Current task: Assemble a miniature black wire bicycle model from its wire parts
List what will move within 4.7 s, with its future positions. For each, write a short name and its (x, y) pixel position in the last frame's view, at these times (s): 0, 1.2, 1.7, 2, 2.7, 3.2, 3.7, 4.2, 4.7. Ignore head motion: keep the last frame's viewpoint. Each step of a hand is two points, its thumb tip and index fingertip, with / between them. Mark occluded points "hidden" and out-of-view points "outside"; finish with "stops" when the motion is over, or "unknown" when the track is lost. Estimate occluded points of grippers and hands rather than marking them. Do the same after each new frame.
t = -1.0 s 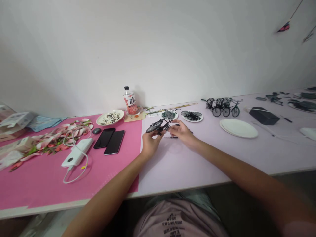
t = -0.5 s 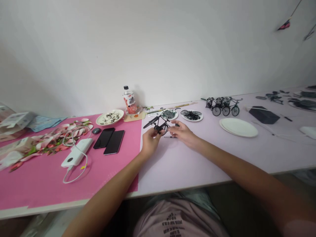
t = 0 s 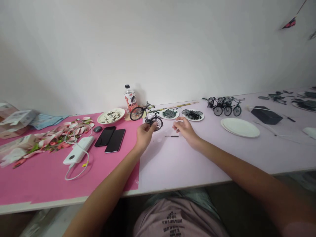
small black rectangular piece: (179, 124) (179, 124) (179, 124) (180, 125) (179, 121) (174, 127) (178, 127) (177, 133) (177, 133)
right hand: (173, 122)/(177, 121) (185, 130)/(187, 130) (185, 124)/(182, 125) (179, 128)/(177, 126) (179, 117)/(178, 117) (174, 125)/(173, 125) (177, 122)/(182, 127) (185, 124)/(190, 126) (184, 129)/(188, 129)

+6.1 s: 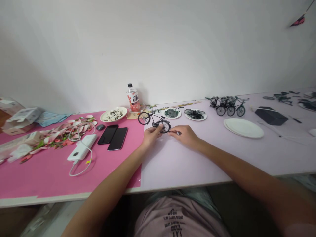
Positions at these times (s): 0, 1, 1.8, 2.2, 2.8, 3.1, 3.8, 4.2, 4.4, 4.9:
miniature black wire bicycle: (155, 121) (155, 121) (154, 120) (154, 120) (153, 121) (153, 121) (151, 121) (152, 121) (150, 121) (148, 120)
small black wire kickstand: (168, 132) (168, 131) (168, 131) (168, 131) (166, 132) (165, 132) (164, 133) (164, 134) (162, 133) (160, 132)
left hand: (163, 124)/(161, 131) (163, 124)/(163, 129) (164, 125)/(161, 131) (163, 125)/(161, 130) (167, 129)/(162, 130) (165, 128)/(161, 130) (164, 128)/(160, 129) (164, 128)/(161, 129) (163, 128)/(159, 128) (160, 126)/(157, 127)
right hand: (168, 134)/(168, 135) (170, 131)/(170, 134) (172, 132)/(172, 136) (171, 131)/(173, 134) (167, 134)/(170, 135) (173, 125)/(175, 131) (184, 130)/(181, 127) (181, 126)/(181, 129) (179, 127)/(180, 128) (182, 130)/(177, 131)

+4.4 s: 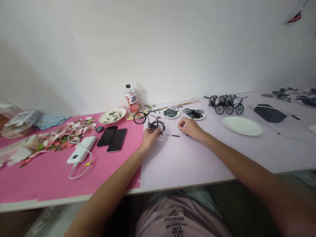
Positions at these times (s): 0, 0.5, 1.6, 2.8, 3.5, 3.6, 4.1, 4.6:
miniature black wire bicycle: (149, 121) (147, 121) (153, 120) (153, 120) (155, 120) stops
left hand: (162, 128)/(158, 129) (159, 126)/(156, 128) (167, 130)/(162, 131) (167, 128)/(163, 130) (169, 131)/(163, 131) stops
right hand: (179, 127)/(180, 127) (182, 129)/(177, 131) (169, 130)/(169, 131) (170, 129)/(170, 129) (170, 131)/(172, 132) (170, 131)/(172, 132) (169, 133)/(170, 131) (169, 130)/(171, 131)

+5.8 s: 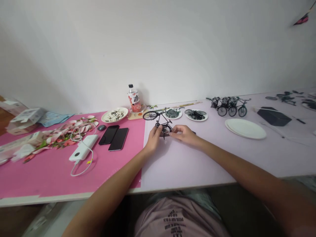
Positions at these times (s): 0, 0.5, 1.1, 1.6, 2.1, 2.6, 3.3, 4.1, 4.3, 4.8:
miniature black wire bicycle: (159, 121) (158, 122) (158, 122) (159, 123) (158, 122) (165, 125) (160, 123) (156, 122) stops
left hand: (163, 125)/(164, 129) (163, 125)/(164, 129) (170, 132)/(165, 129) (162, 127)/(163, 129) (162, 125)/(164, 127) (168, 128)/(168, 130) (169, 131)/(164, 127) (169, 131)/(165, 132) (169, 130)/(166, 130) (167, 134)/(165, 131)
right hand: (169, 133)/(172, 135) (169, 133)/(173, 135) (170, 131)/(173, 133) (169, 136)/(173, 136) (169, 133)/(174, 134) (169, 135)/(174, 134) (169, 132)/(172, 133) (172, 129)/(173, 130) (172, 130)/(173, 130) (175, 134)/(170, 136)

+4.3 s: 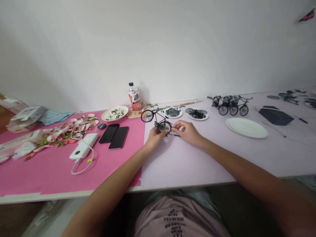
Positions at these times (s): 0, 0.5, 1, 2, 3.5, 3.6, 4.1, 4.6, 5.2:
small black wire kickstand: (167, 135) (166, 135) (167, 135) (168, 136) (161, 131) stops
left hand: (169, 129)/(166, 129) (168, 132)/(165, 130) (170, 132)/(166, 131) (170, 130)/(168, 131) (162, 125)/(159, 126) stops
right hand: (172, 129)/(173, 129) (176, 133)/(170, 135) (172, 134)/(169, 134) (171, 132)/(170, 132) (164, 143)/(160, 141) (165, 143)/(160, 140) (168, 139)/(166, 134) (170, 139)/(168, 140) (169, 142)/(168, 144)

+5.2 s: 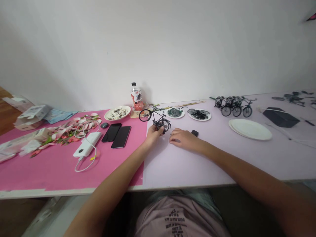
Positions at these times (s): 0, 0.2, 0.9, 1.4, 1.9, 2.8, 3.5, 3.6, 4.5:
miniature black wire bicycle: (155, 119) (156, 119) (159, 121) (162, 121) stops
small black wire kickstand: (164, 133) (165, 133) (168, 135) (170, 136) stops
left hand: (166, 126)/(163, 127) (166, 126)/(163, 128) (170, 129)/(167, 130) (173, 130)/(169, 131) stops
right hand: (170, 142)/(170, 145) (171, 142)/(172, 144) (173, 131)/(173, 133) stops

